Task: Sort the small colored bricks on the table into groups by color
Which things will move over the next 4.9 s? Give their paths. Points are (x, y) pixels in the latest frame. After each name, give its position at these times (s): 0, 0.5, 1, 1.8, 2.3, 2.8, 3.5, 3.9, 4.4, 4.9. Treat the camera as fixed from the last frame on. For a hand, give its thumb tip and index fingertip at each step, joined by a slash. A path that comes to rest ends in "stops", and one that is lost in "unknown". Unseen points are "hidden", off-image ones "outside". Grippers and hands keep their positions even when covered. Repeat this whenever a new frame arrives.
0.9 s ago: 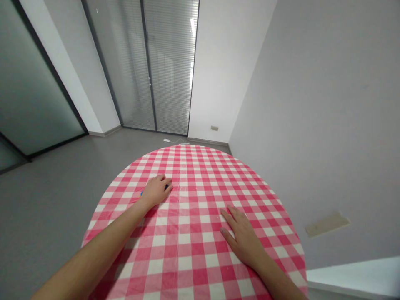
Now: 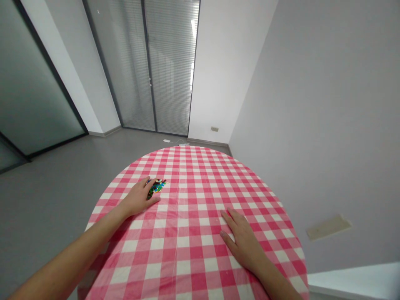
left hand: (159, 197)/(156, 179) (169, 184)/(168, 175) (165, 177)/(163, 181) (177, 224)/(180, 202) (180, 227)/(182, 207) unknown
right hand: (222, 231)/(221, 212) (223, 231)/(222, 212) (223, 231)/(222, 213) (222, 215)/(221, 198) unknown

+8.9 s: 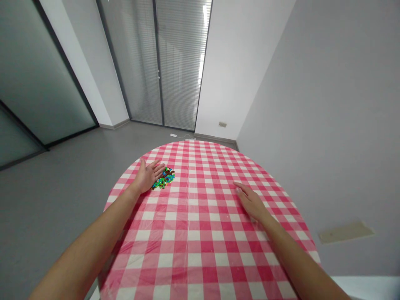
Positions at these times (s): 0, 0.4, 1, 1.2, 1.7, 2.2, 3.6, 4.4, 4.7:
pile of small colored bricks: (164, 178) (167, 182) (173, 191) (174, 193) (175, 189) (176, 189) (182, 201) (185, 201) (186, 202)
left hand: (141, 157)/(160, 159) (147, 160)/(167, 163) (160, 168)/(180, 173) (157, 164)/(179, 169) (163, 152)/(176, 157) (163, 153)/(179, 156) (163, 149)/(181, 154) (187, 157)/(202, 166) (188, 159)/(205, 168)
right hand: (237, 188)/(232, 182) (246, 193)/(242, 186) (244, 194)/(241, 187) stops

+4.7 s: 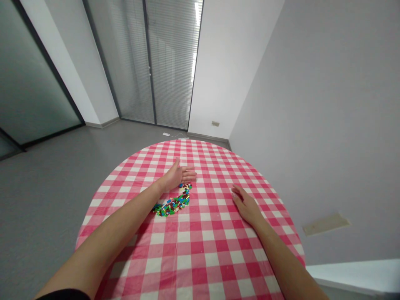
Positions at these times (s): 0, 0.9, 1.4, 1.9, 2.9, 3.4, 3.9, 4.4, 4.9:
pile of small colored bricks: (176, 203) (175, 202) (176, 201) (182, 207) (178, 208) (185, 214) (183, 215) (186, 215) (190, 216)
left hand: (178, 159)/(195, 168) (174, 159)/(193, 169) (182, 163)/(198, 171) (190, 169)/(208, 183) (160, 177)/(180, 182) (177, 180)/(197, 189) (145, 184)/(167, 186) (167, 188)/(186, 192) (175, 181)/(187, 182)

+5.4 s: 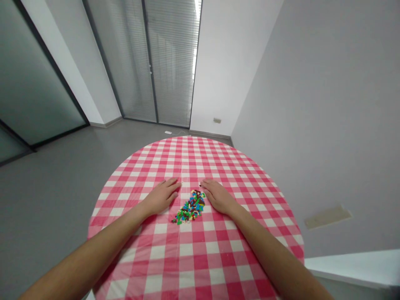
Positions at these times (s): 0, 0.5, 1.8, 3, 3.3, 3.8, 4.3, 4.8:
left hand: (179, 194)/(183, 185) (175, 221)/(184, 194) (186, 220)/(193, 188) (190, 194)/(193, 193) (191, 193)/(195, 194) (193, 194)/(195, 194) (192, 195)/(195, 197) (192, 187)/(193, 191)
right hand: (204, 191)/(198, 184) (202, 191)/(197, 185) (210, 199)/(203, 194) (207, 202)/(201, 198) (211, 196)/(204, 194) (206, 189)/(202, 189) stops

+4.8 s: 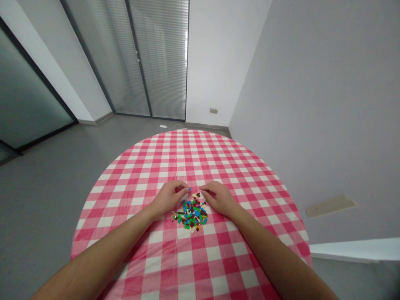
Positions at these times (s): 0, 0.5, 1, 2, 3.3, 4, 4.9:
small blue brick: (190, 190) (195, 195) (195, 196) (229, 174) (226, 171) stops
left hand: (188, 189)/(190, 193) (194, 197)/(191, 198) (192, 198)/(193, 198) (186, 191)/(188, 191) (186, 190)/(188, 190) (180, 199)/(187, 200) (186, 197)/(189, 198)
right hand: (203, 192)/(199, 191) (197, 198)/(196, 198) (197, 199)/(195, 198) (230, 175)/(229, 174) (228, 172)/(226, 174) (229, 172)/(227, 172) (224, 177)/(221, 179)

